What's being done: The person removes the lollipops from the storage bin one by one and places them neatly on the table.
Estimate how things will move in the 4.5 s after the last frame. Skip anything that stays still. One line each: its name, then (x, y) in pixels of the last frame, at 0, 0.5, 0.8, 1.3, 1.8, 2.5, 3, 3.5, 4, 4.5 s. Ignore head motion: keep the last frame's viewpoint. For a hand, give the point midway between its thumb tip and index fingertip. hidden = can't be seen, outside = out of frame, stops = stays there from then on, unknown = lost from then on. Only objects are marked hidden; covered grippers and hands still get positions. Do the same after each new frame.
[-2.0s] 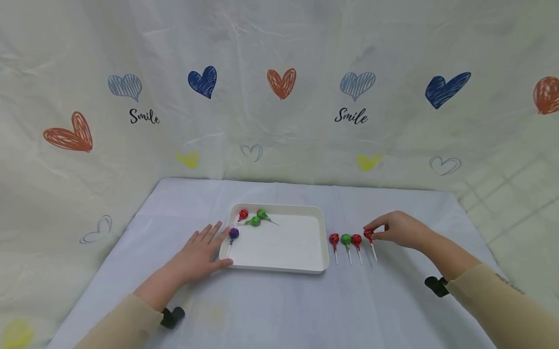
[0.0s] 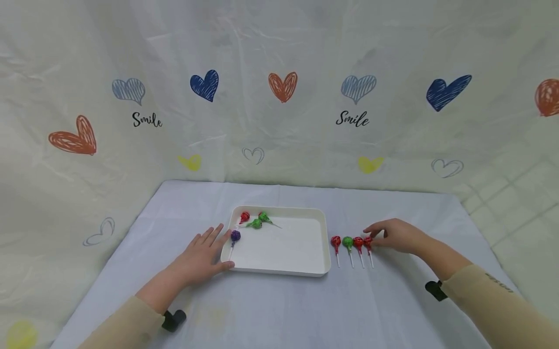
green lollipop: (257, 224) (257, 224) (257, 224) (257, 224) (257, 224) (257, 224) (256, 223) (270, 224) (287, 231) (288, 236)
right hand: (375, 241) (367, 232) (354, 226) (318, 219) (286, 219) (266, 225) (263, 226) (275, 230) (293, 237) (292, 235)

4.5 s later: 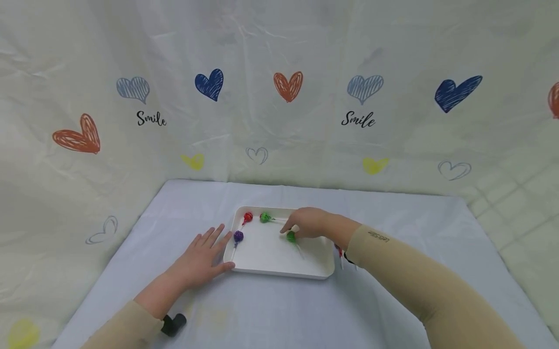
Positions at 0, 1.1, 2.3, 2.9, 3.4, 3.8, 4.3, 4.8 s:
green lollipop: (292, 238) (294, 237) (331, 220) (386, 237) (385, 246) stops
right hand: (296, 237) (299, 242) (338, 221) (391, 239) (392, 248) (390, 248) (391, 242) (382, 233)

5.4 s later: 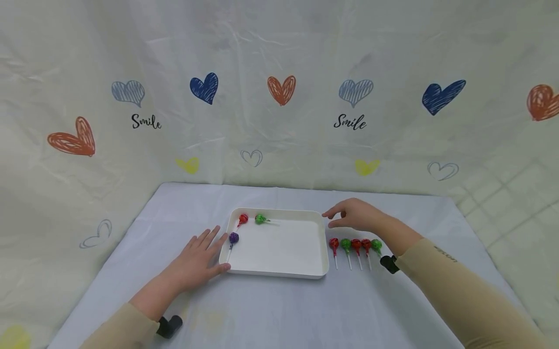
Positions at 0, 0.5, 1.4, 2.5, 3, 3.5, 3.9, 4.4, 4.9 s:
green lollipop: (260, 219) (260, 219) (260, 219) (269, 230) (271, 232) stops
right hand: (334, 223) (293, 218) (276, 223) (288, 233) (286, 228) (279, 228) (275, 233) (278, 236) (278, 236)

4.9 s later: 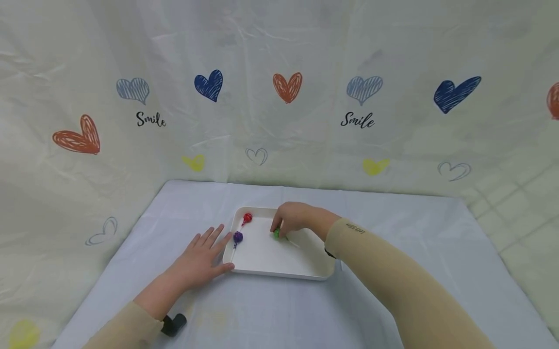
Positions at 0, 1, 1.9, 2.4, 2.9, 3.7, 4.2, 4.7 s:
green lollipop: (278, 234) (307, 217) (384, 231) (397, 243) (394, 248) stops
right hand: (283, 236) (312, 220) (388, 232) (403, 246) (399, 249) (402, 247) (394, 236) (365, 225)

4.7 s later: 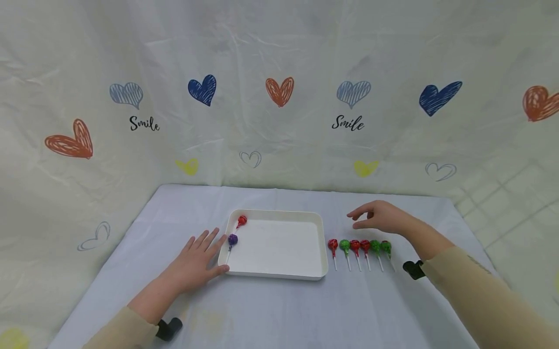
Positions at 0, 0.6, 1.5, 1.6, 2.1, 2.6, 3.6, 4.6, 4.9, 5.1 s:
purple lollipop: (232, 240) (232, 240) (232, 240) (232, 240) (232, 240) (231, 243) (231, 248) (256, 231) (270, 224) (282, 223)
right hand: (357, 224) (311, 220) (259, 230) (255, 232) (241, 238) (237, 243) (237, 248) (261, 232) (276, 226) (289, 223)

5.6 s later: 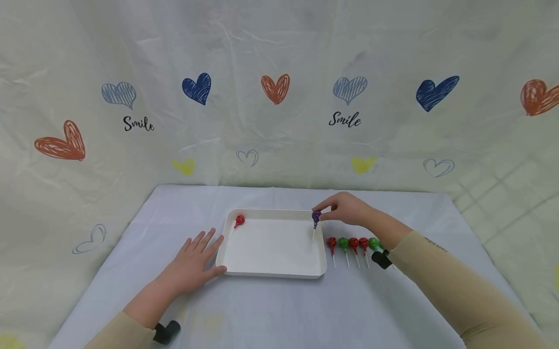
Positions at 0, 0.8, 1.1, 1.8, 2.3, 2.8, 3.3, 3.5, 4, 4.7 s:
purple lollipop: (316, 216) (386, 234) (403, 243) (395, 244) (395, 244) (395, 244) (396, 245) (396, 245) (396, 245) hidden
right hand: (323, 217) (393, 235) (410, 243) (401, 243) (402, 244) (403, 245) (399, 235) (393, 230) (361, 224) (308, 219)

